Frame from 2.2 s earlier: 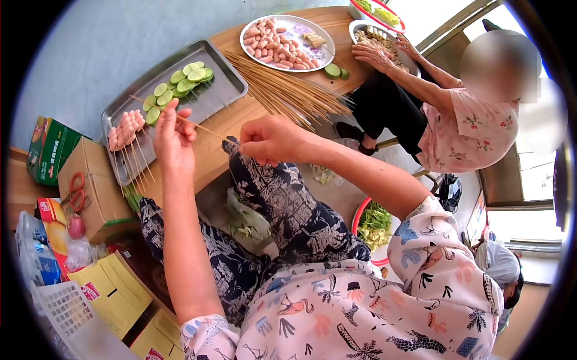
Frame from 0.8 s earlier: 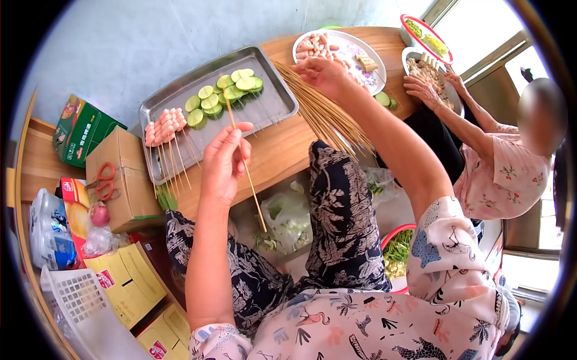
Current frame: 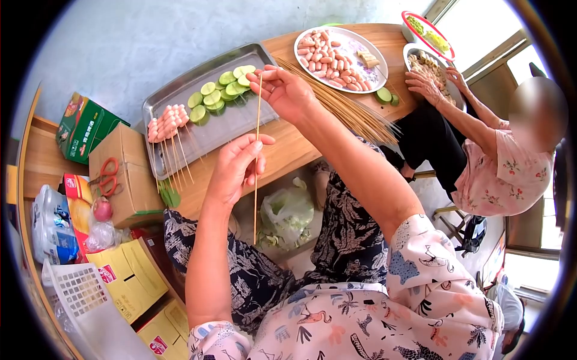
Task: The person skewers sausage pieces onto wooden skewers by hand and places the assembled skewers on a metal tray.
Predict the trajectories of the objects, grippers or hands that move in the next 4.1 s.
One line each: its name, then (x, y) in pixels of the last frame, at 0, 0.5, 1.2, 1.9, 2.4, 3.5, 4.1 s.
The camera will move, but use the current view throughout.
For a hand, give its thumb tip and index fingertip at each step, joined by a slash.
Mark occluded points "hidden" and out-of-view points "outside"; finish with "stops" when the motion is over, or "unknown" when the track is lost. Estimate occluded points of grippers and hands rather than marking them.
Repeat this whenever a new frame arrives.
small pink sausage: (261, 74) (265, 72) (264, 74) (262, 76) (260, 79) (258, 86) (242, 113)
right hand: (271, 71)/(267, 68) (270, 71)/(266, 65) (269, 72)/(261, 66) (270, 72)/(260, 68) (267, 75)/(257, 70) (267, 80)/(254, 75) (255, 105)/(242, 100)

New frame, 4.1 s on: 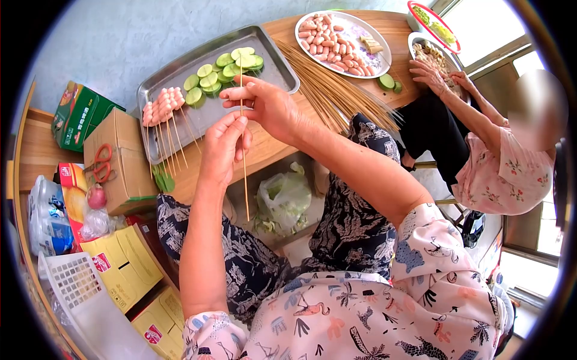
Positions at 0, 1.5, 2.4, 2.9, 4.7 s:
wooden skewer: (243, 140) hidden (260, 145) stops
small pink sausage: (237, 94) hidden (267, 110) stops
right hand: (251, 86)/(238, 80) (346, 59)/(348, 59) (296, 55)/(282, 57) (292, 55)/(278, 57) (287, 54)/(266, 62)

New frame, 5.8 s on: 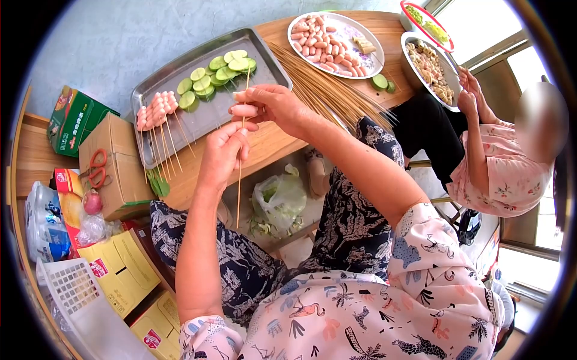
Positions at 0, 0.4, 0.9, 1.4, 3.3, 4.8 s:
wooden skewer: (241, 149) (241, 145) (245, 141) (244, 135) (254, 146) (251, 147)
small pink sausage: (244, 111) (244, 106) (246, 107) (245, 108) (260, 114) (257, 113)
small pink sausage: (244, 96) (246, 94) (247, 95) (246, 96) (262, 102) (259, 101)
left hand: (245, 129)/(256, 130) (245, 126)/(255, 126) (247, 125)/(257, 127) (247, 125)/(257, 126) (260, 133)/(271, 135) (256, 133)/(268, 134)
right hand: (249, 90)/(237, 100) (262, 76)/(245, 88) (318, 64)/(317, 61) (328, 67)/(328, 66) (282, 57)/(270, 60) (276, 58)/(259, 57)

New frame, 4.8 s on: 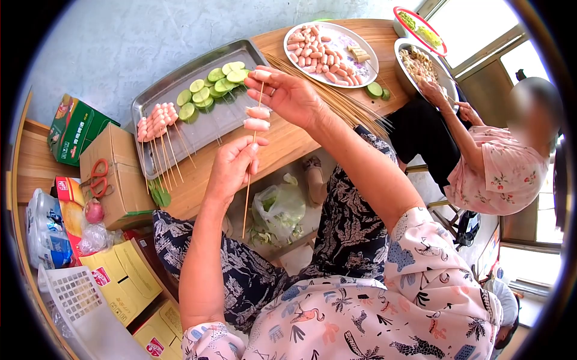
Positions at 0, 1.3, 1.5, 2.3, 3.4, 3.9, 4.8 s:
small pink sausage: (256, 124) (253, 124) (253, 123) (252, 129) (247, 125) (244, 126) (249, 127)
small pink sausage: (258, 112) (255, 111) (255, 111) (255, 117) (248, 115) (245, 115) (250, 116)
small pink sausage: (262, 76) (260, 79) (261, 79) (262, 85) (250, 104) (246, 105) (251, 106)
left hand: (256, 144)/(267, 145) (252, 143)/(263, 144) (253, 143)/(264, 144) (250, 149)/(261, 149) (247, 145)/(256, 144) (245, 139)/(255, 141) (250, 139)/(260, 141)
right hand: (274, 71)/(257, 70) (268, 74)/(253, 79) (268, 74)/(254, 79) (263, 81)/(253, 88) (253, 98)/(243, 106) (267, 79)/(252, 94) (326, 72)/(324, 67)

